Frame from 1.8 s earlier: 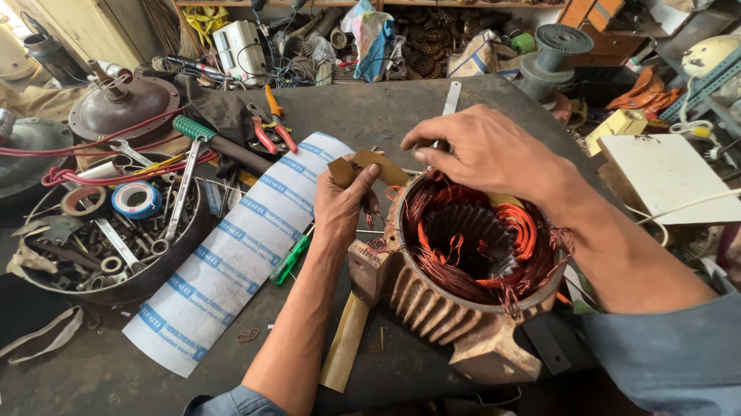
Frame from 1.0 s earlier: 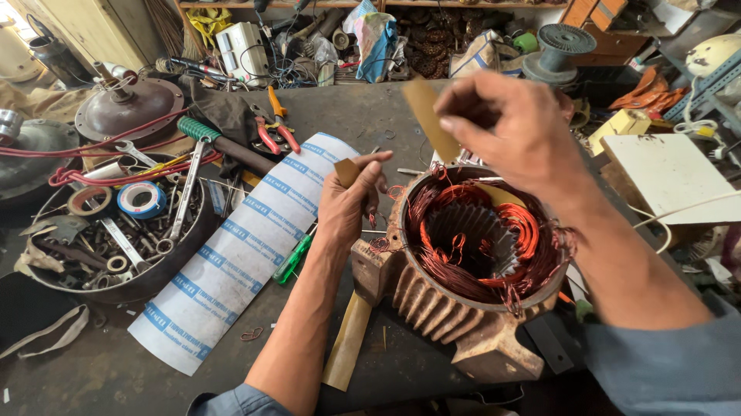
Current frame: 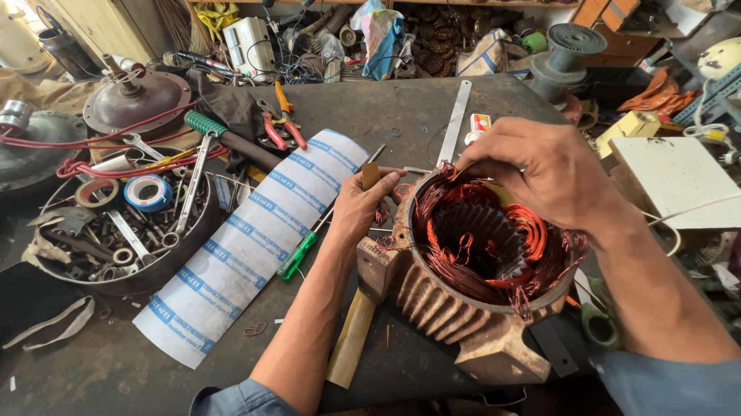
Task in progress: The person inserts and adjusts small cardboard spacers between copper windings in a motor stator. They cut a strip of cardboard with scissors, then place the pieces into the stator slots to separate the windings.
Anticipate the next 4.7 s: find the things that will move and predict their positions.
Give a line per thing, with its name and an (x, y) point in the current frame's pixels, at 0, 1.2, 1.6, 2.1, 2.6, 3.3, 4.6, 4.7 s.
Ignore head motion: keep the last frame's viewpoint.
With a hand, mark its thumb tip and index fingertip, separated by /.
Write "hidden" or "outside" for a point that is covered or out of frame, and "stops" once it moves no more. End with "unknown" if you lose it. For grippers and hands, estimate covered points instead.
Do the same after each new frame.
motor stator with copper windings: (474, 266) (474, 266) (479, 266) (461, 249) stops
small tan cardboard spacer: (470, 171) (450, 185) (447, 177) (471, 114) (458, 135) (449, 157) (465, 147) (474, 153)
small tan cardboard spacer: (370, 176) hidden hidden (318, 182) (323, 180) (324, 175) stops
left hand: (395, 174)/(404, 174) (382, 177)/(392, 171) (337, 216)/(361, 213) (332, 160)/(359, 167) (339, 161)/(364, 170) (343, 159)/(367, 170) stops
right hand: (477, 174)/(463, 167) (471, 170)/(451, 172) (475, 164)/(449, 162) (474, 148)/(476, 134) (462, 164)/(458, 142) (461, 177)/(464, 169) (490, 174)/(474, 174) (499, 185)/(483, 178)

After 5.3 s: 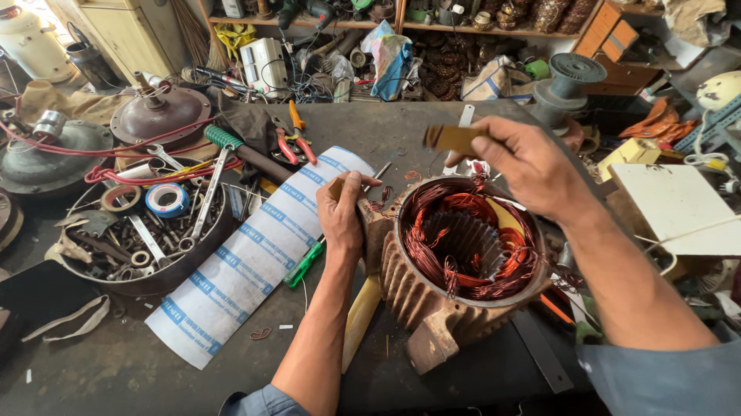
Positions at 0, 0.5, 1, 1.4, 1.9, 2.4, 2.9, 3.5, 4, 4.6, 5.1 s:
small tan cardboard spacer: (454, 140) (459, 168) (451, 176) (449, 182) (451, 186) (450, 188) (451, 189) (441, 195) (438, 198) (432, 202) hidden
right hand: (475, 149)/(458, 157) (469, 180)/(468, 165) (463, 183)/(462, 176) (459, 188)/(458, 174) (463, 190)/(462, 179) (471, 190)/(463, 180) (469, 194)/(467, 187) (452, 200)/(452, 190) (444, 198)/(450, 192) (446, 201)/(441, 191) (443, 201)/(441, 193)

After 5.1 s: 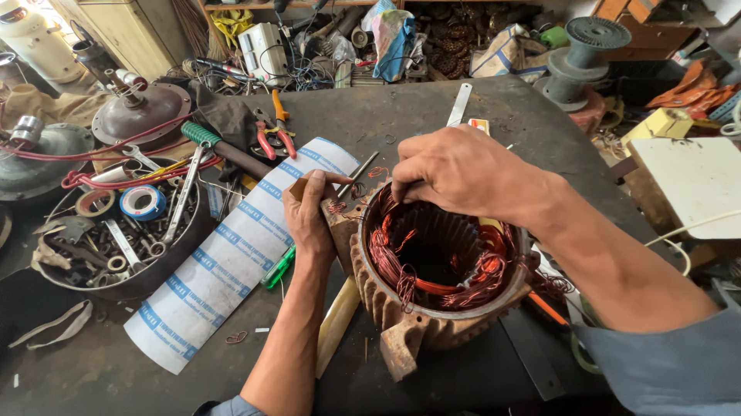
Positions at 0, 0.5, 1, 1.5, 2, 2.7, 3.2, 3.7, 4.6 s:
motor stator with copper windings: (438, 263) (436, 263) (441, 264) (439, 265) (408, 257) (402, 275) stops
small tan cardboard spacer: (299, 187) (299, 188) hidden hidden hidden (361, 195) hidden hidden hidden
left hand: (320, 172)/(345, 182) (321, 174)/(346, 184) (328, 178)/(349, 178) (316, 179)/(339, 183) (317, 135)/(341, 140) (382, 196)/(364, 202) (371, 185)/(364, 181) (371, 184)/(362, 182) (369, 177)/(363, 175)
right hand: (405, 203)/(403, 194) (414, 200)/(412, 188) (424, 198)/(425, 185) (426, 196)/(425, 181) (421, 196)/(426, 179) (418, 201)/(426, 182) (422, 202)/(424, 182) (427, 198)/(426, 184) (419, 197)/(411, 167)

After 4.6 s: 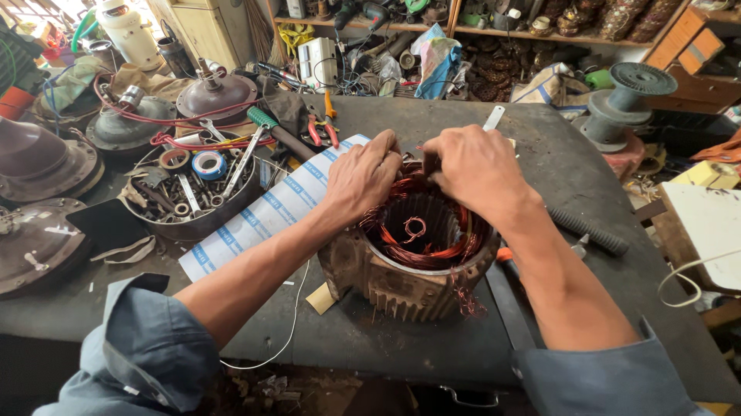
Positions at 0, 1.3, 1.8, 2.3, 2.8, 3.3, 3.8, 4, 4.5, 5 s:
right hand: (433, 175)/(429, 149) (443, 177)/(445, 164) (439, 178)/(442, 155) (442, 182)/(446, 164) (440, 189)/(453, 166) (441, 178)/(447, 164) (435, 178)/(443, 161) (434, 182)/(441, 164) (433, 177)/(437, 161) (418, 179)/(431, 159)

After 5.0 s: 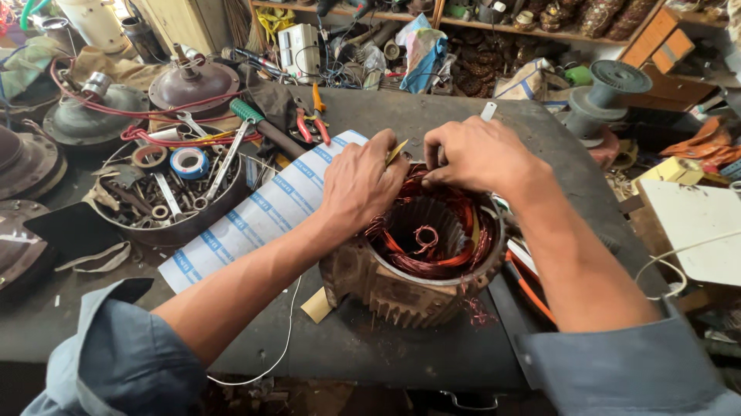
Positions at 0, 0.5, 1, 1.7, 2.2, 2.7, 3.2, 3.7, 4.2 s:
motor stator with copper windings: (417, 246) (417, 246) (417, 246) (426, 254) (424, 249) (428, 251) (423, 246) (432, 243) (434, 252)
small tan cardboard spacer: (396, 151) (394, 151) (297, 227) (310, 211) (279, 238) (315, 335) (318, 348) (326, 321) (263, 316)
left hand: (401, 156)/(389, 153) (398, 159)/(390, 156) (290, 199)/(325, 172) (288, 179)/(327, 164) (262, 205)/(295, 209) (322, 346)/(305, 298) (320, 342)/(313, 295) (306, 328)/(313, 288) (274, 314)/(280, 290)
right hand: (424, 185)/(437, 164) (426, 186)/(443, 165) (543, 164)/(488, 179) (532, 216)/(477, 201) (530, 299)/(503, 262) (344, 371)/(336, 336) (349, 318)/(337, 307) (399, 312)/(391, 302) (353, 355)/(338, 342)

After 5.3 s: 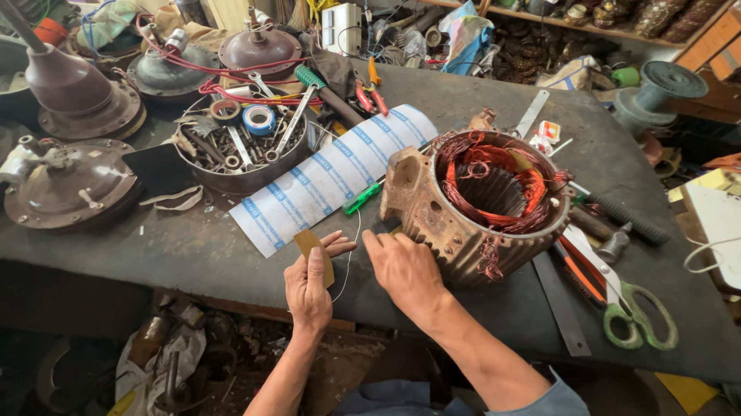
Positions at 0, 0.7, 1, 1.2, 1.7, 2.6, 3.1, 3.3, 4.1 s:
small tan cardboard spacer: (315, 257) (307, 267) (316, 307) (353, 324) (388, 325) (409, 319) (413, 318) (416, 319) hidden
long tan cardboard strip: (395, 232) (386, 297) (383, 298) (365, 297) (374, 293) (398, 285) (403, 286) (410, 288) (434, 309)
left hand: (314, 247)/(343, 243) (298, 257)/(329, 236) (312, 305)/(330, 275) (347, 315)/(365, 283) (392, 317)/(360, 270) (405, 316)/(410, 311) (410, 318)/(414, 310) (414, 325)/(417, 309) (413, 357)/(418, 339)
right hand: (377, 250)/(372, 232) (445, 327)/(420, 308) (429, 331)/(419, 302) (405, 326)/(401, 310) (405, 337)/(408, 317) (419, 346)/(420, 310) (426, 333)/(425, 299) (429, 323)/(430, 288) (431, 336)/(435, 308)

